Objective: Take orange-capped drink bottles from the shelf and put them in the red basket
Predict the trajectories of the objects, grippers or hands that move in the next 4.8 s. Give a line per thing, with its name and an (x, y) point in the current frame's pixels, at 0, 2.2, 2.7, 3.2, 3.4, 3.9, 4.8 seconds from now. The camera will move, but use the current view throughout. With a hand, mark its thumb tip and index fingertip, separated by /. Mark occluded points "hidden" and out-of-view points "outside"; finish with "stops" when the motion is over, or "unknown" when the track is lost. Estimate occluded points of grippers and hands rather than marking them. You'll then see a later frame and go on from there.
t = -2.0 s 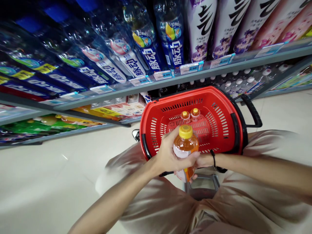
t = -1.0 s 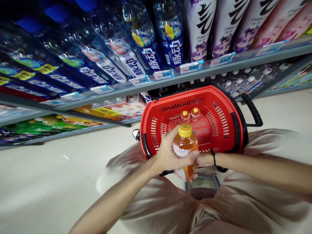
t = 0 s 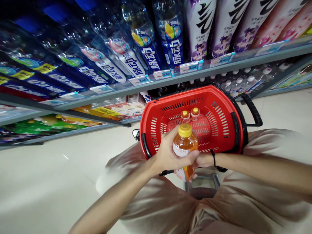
orange drink bottle with yellow-orange cap: (185, 153) hidden hidden (188, 130) (185, 126) (173, 129) (175, 131)

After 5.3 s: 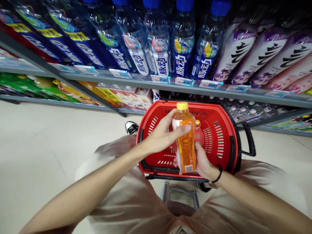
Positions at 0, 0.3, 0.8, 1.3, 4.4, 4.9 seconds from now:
orange drink bottle with yellow-orange cap: (185, 138) (191, 143) (188, 142) (177, 146) (174, 130) (174, 130)
left hand: (190, 126)/(189, 116) (196, 157)/(195, 122) (194, 152)/(188, 127) (184, 141)/(183, 126) unknown
right hand: (190, 140)/(176, 152) (190, 142)/(177, 155) (185, 141)/(176, 149) (183, 144)/(174, 154) unknown

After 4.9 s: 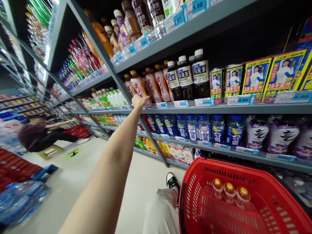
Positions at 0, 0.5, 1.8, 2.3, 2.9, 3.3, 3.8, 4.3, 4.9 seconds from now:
orange drink bottle with yellow-orange cap: (140, 88) (133, 110) hidden hidden (247, 192) (238, 198) (225, 190) (230, 206) (230, 208)
left hand: (150, 97)/(141, 97) (151, 103)/(148, 102) unknown

